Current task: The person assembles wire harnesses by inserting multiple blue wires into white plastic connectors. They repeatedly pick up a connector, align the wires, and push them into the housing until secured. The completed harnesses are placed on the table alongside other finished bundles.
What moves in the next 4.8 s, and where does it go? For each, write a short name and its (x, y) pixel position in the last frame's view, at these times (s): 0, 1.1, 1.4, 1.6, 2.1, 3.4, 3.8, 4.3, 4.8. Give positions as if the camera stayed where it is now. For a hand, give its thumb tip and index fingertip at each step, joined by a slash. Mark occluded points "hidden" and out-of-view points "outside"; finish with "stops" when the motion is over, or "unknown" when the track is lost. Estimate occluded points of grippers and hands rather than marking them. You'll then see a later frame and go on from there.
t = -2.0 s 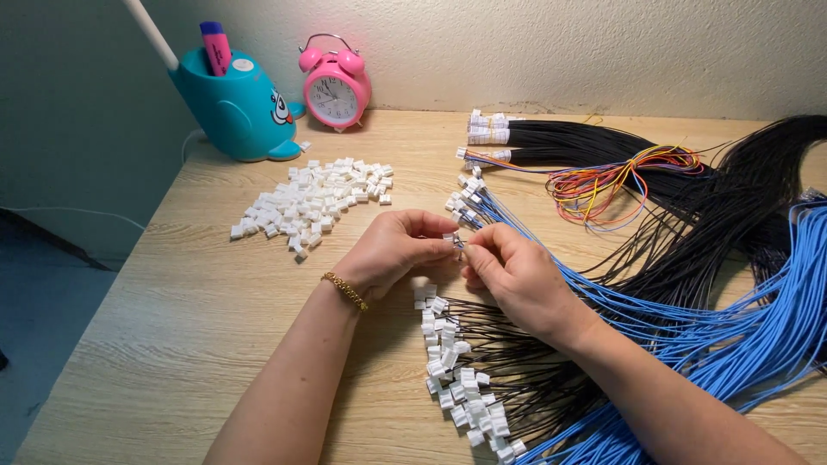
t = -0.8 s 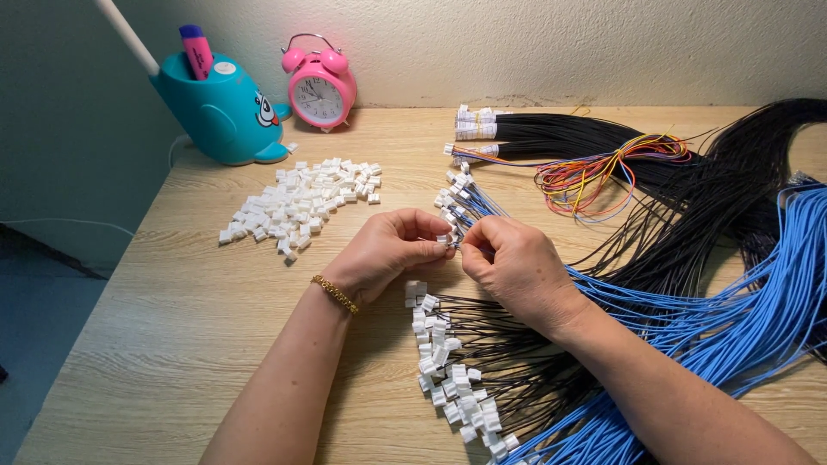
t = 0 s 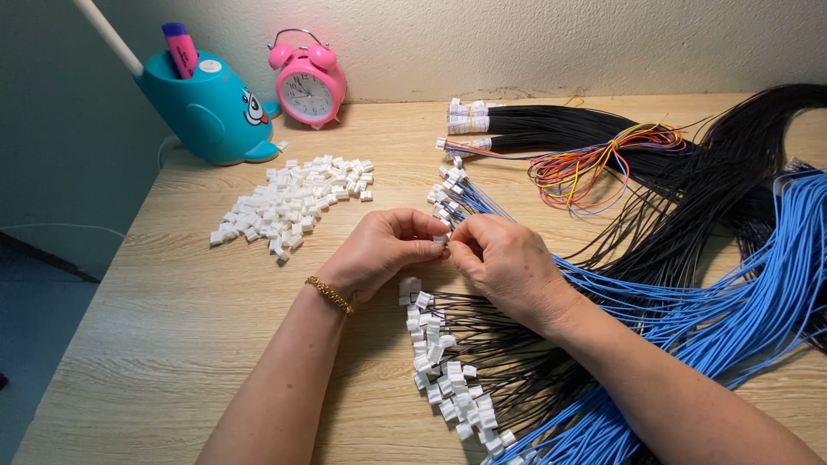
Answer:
white connector with wires: (441, 240) (443, 231) (445, 228) (439, 220) hidden hidden hidden hidden hidden
bunch of black wires with white connectors: hidden hidden hidden hidden (433, 267) (431, 274) (427, 252) (438, 251) (430, 250)
small bunch of blue wires: hidden hidden hidden hidden hidden (483, 443) (476, 216) (481, 220) (494, 219)
left hand: (455, 256)/(453, 233) (443, 238)/(447, 217) (450, 239)/(451, 218) (452, 234)/(447, 209) (438, 212)/(456, 230) (467, 244)/(462, 255) (457, 224)/(463, 210) (454, 224)/(455, 224) (437, 230)/(452, 211)
right hand: (453, 244)/(458, 247) (460, 239)/(464, 237) (468, 235)/(472, 237) (453, 266)/(456, 259) (473, 284)/(490, 286) (485, 456)/(486, 445) (469, 211)/(472, 231) (464, 224)/(464, 224) (471, 232)/(473, 230)

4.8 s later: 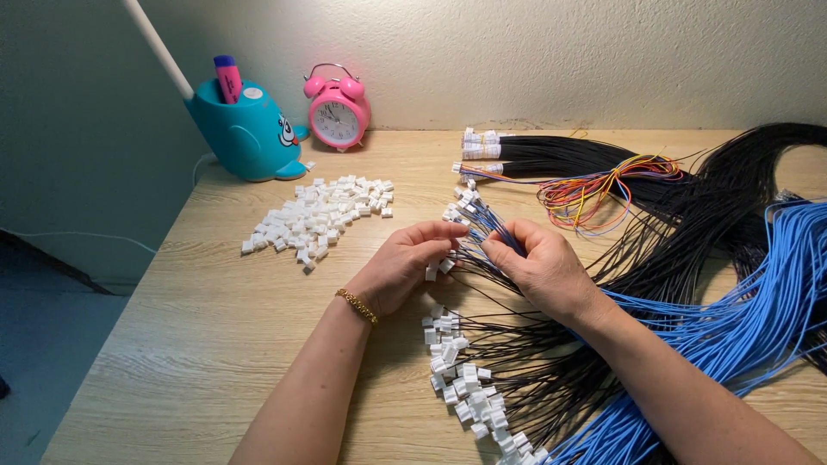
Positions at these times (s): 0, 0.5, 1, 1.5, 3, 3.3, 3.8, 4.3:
left hand: (452, 246)/(465, 229) (450, 248)/(466, 235) (455, 254)/(464, 238) (470, 261)/(457, 241) (462, 258)/(468, 237) (464, 259)/(466, 229) (459, 264)/(468, 226) (458, 242)/(470, 228)

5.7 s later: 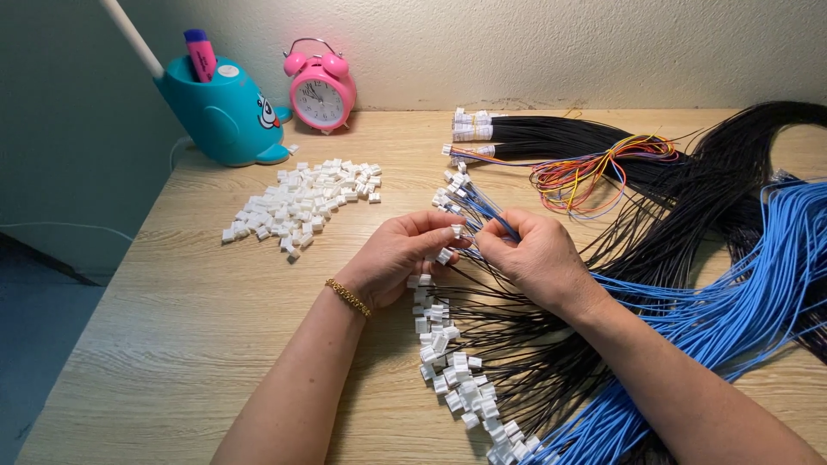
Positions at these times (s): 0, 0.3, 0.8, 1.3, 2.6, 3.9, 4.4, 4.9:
small bunch of blue wires: (504, 227) (497, 229) (510, 204) (478, 236) (503, 232) (496, 234) (490, 234) (485, 228)
right hand: (476, 242)/(481, 243) (473, 246)/(478, 249) (505, 202)/(495, 207) (471, 233)/(465, 242) (477, 237)/(479, 237) (472, 247)/(480, 253) (472, 245)/(475, 248) (485, 237)/(476, 238)

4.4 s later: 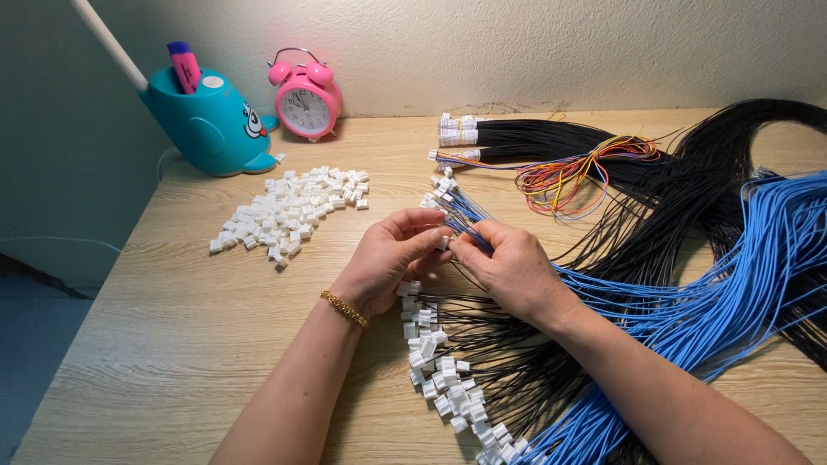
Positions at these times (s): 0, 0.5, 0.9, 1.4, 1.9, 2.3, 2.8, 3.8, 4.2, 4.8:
small bunch of blue wires: (476, 236) (470, 230) (467, 230) (467, 236) (479, 227) (483, 226) (487, 222) (487, 235) (484, 236) (479, 240)
right hand: (457, 247)/(461, 250) (470, 239)/(462, 240) (464, 244)/(455, 255) (461, 246)/(452, 253) (465, 228)/(465, 237) (459, 229)/(463, 233) (457, 226)/(460, 226) (469, 244)/(476, 256) (471, 245)/(475, 254) (467, 249)/(467, 251)

